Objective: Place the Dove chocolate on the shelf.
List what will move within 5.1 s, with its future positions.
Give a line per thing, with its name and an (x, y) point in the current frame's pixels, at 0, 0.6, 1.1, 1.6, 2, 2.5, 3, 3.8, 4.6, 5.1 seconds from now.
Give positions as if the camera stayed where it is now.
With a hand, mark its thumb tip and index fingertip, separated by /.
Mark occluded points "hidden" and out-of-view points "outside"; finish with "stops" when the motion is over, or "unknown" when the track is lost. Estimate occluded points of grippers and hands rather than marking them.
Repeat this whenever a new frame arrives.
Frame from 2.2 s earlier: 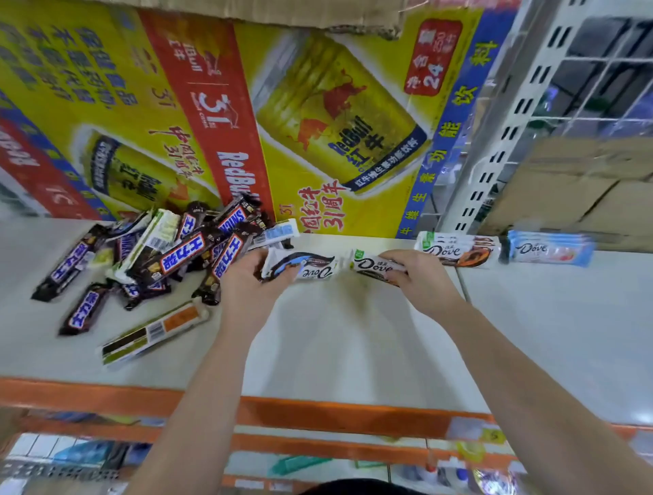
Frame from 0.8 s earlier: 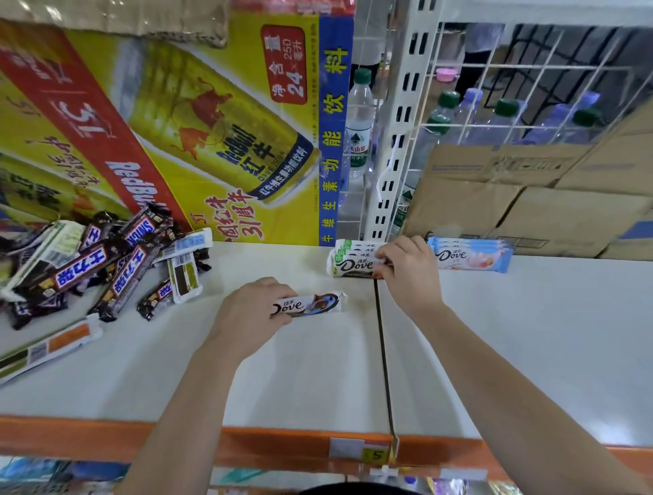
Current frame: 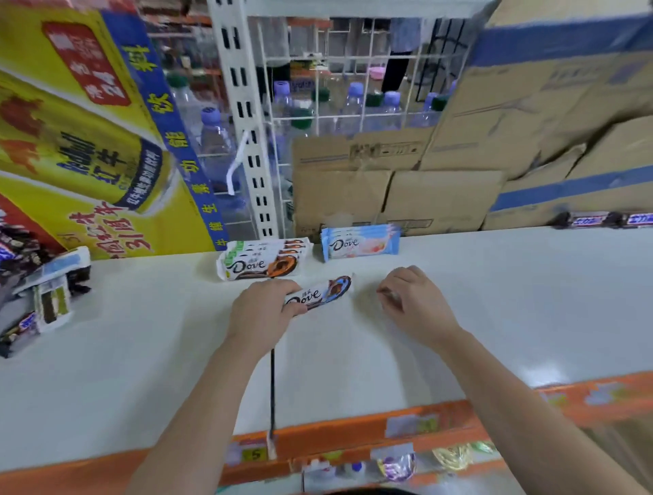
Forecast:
white Dove bar with blue swirl: (316, 294) (444, 234) (435, 232) stops
white Dove bar with blue swirl: (54, 268) (54, 268) (54, 268) (54, 268) (54, 268) (54, 268) (54, 268) (54, 268) (70, 256) (123, 268)
white Dove bar with brown swirl: (53, 301) (53, 301) (53, 301) (53, 301) (53, 301) (53, 301) (52, 303) (74, 269) (143, 271) (218, 271)
left hand: (305, 299)/(303, 288) (430, 226)/(429, 220) (420, 225)/(412, 225) (416, 235)/(411, 232) (345, 244)/(343, 242) (91, 345)/(90, 336) outside outside (46, 268)/(49, 260) (112, 264)/(113, 272)
right hand: (384, 297)/(383, 296) (451, 293)/(441, 291) (457, 292)/(440, 291) (457, 297)/(442, 292) (405, 289)/(388, 287) (171, 314)/(165, 309) (20, 331)/(39, 300) (72, 271)/(70, 265) (136, 271)/(145, 261) (205, 257)/(208, 257)

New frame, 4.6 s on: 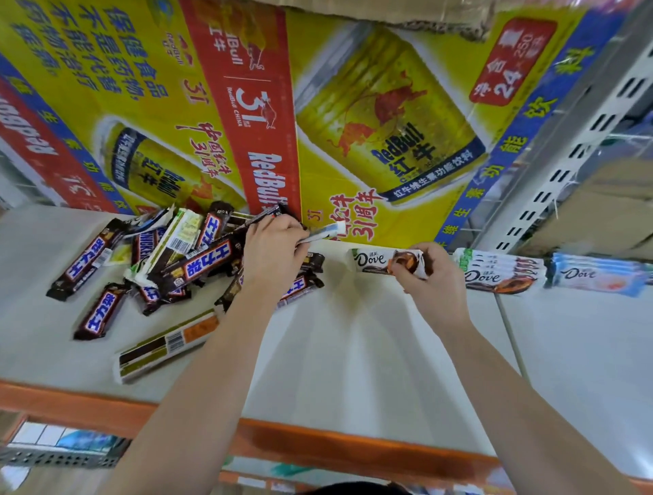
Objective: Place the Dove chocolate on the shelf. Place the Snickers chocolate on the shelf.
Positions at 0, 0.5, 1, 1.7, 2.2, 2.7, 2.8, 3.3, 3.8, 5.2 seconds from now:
white Dove bar with blue swirl: (319, 234) (380, 258) (420, 279) (415, 285) (455, 277) (624, 302) outside outside outside hidden
white Dove bar with brown swirl: (389, 262) (472, 280) (505, 282) (487, 282) (496, 286) stops
left hand: (305, 242)/(304, 235) (378, 253)/(377, 260) (418, 306)/(430, 265) (414, 303)/(416, 275) (463, 270)/(457, 261) (635, 289)/(638, 287) outside outside outside (320, 339)/(314, 325)
right hand: (394, 263)/(406, 255) (474, 265)/(476, 266) (502, 285)/(495, 263) (489, 288)/(484, 271) (536, 299)/(531, 288) outside outside outside outside (388, 319)/(377, 309)

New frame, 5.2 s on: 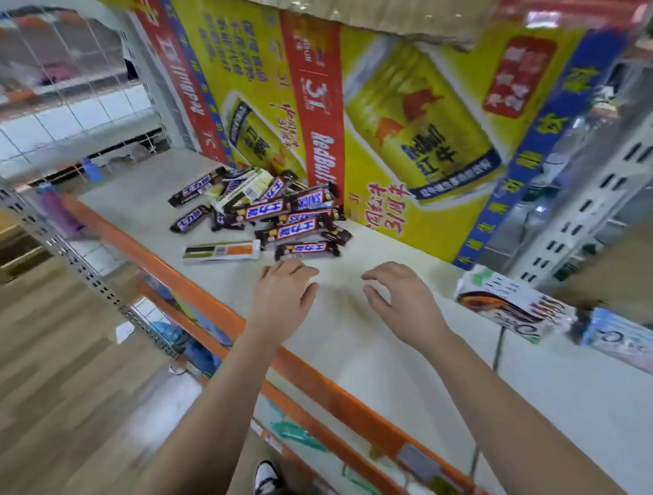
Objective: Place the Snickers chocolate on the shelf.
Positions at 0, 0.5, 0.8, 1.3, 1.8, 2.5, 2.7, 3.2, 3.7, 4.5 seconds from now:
small Snickers bar: (306, 249) (310, 256) (323, 263) (441, 333) outside outside outside outside outside outside
brown Snickers bar: (296, 229) (285, 223) (290, 230) (356, 267) (577, 475) outside outside outside outside hidden
left hand: (310, 285)/(312, 275) (265, 236)/(269, 227) (283, 244)/(284, 228) (368, 246)/(371, 244) (573, 448)/(579, 417) outside outside outside outside outside
right hand: (368, 289)/(365, 281) (305, 259)/(316, 242) (318, 270)/(330, 256) (435, 334)/(444, 326) outside outside outside outside outside outside

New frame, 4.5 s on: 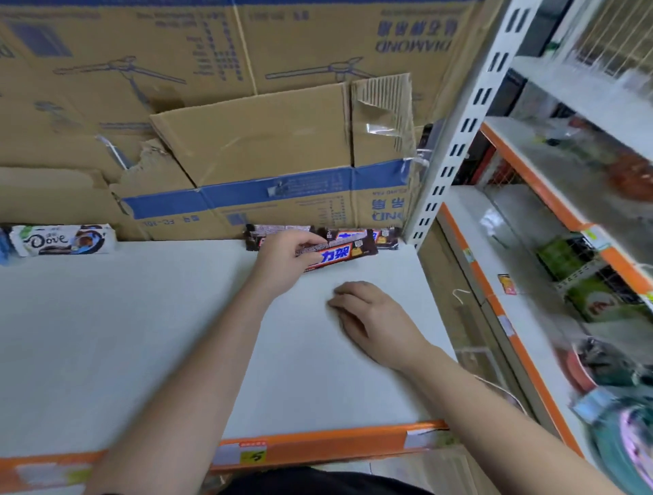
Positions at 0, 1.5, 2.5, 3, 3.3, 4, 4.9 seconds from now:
brown Snickers bar: (335, 252) (363, 243) stops
left hand: (318, 256)/(325, 242) (171, 292)/(177, 287) outside outside outside outside outside
right hand: (343, 313)/(333, 303) (226, 308)/(211, 303) outside outside outside outside outside

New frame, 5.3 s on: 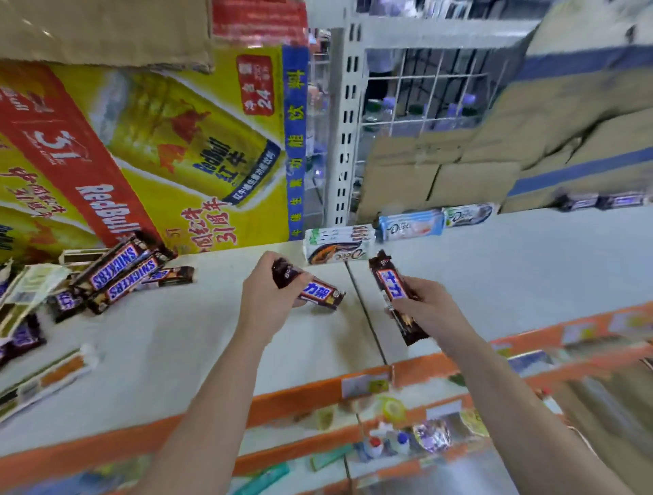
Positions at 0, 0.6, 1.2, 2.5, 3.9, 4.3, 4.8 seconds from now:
brown Snickers bar: (398, 297) (517, 281) (584, 234) (646, 198) outside hidden hidden
brown Snickers bar: (308, 286) (439, 278) (524, 243) (605, 223) (638, 207) stops
left hand: (308, 274)/(292, 268) (436, 283)/(436, 272) (521, 237)/(520, 234) (608, 222)/(605, 217) (610, 217)/(602, 212) (550, 266)/(539, 259) (446, 366)/(428, 358)
right hand: (392, 307)/(385, 296) (524, 292)/(515, 283) (595, 244)/(587, 238) (646, 205)/(639, 194) outside/(649, 221) (590, 250)/(576, 252) (466, 320)/(455, 318)

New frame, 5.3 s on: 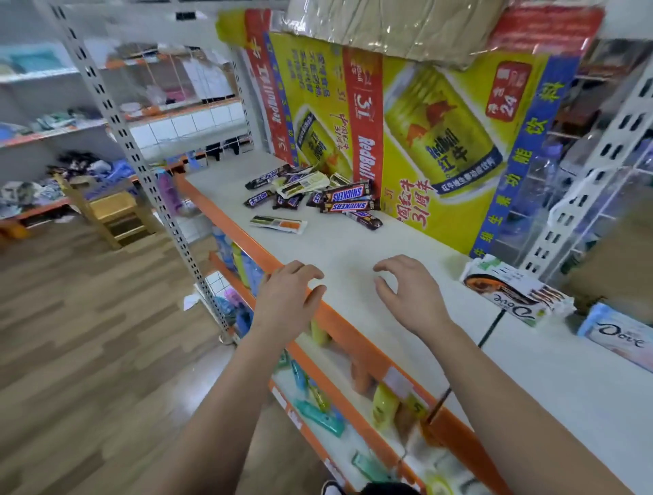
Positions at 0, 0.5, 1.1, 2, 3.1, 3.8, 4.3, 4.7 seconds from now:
brown Snickers bar: (348, 193) (348, 193) (344, 192) (391, 226) outside outside outside outside
brown Snickers bar: (350, 205) (350, 205) (356, 209) (415, 274) outside outside hidden hidden
left hand: (322, 284)/(321, 275) (278, 228)/(280, 222) (312, 192)/(318, 189) (375, 222)/(377, 213) outside outside outside outside
right hand: (378, 278)/(373, 271) (341, 216)/(342, 208) (354, 205)/(359, 203) (413, 284)/(414, 279) outside unknown

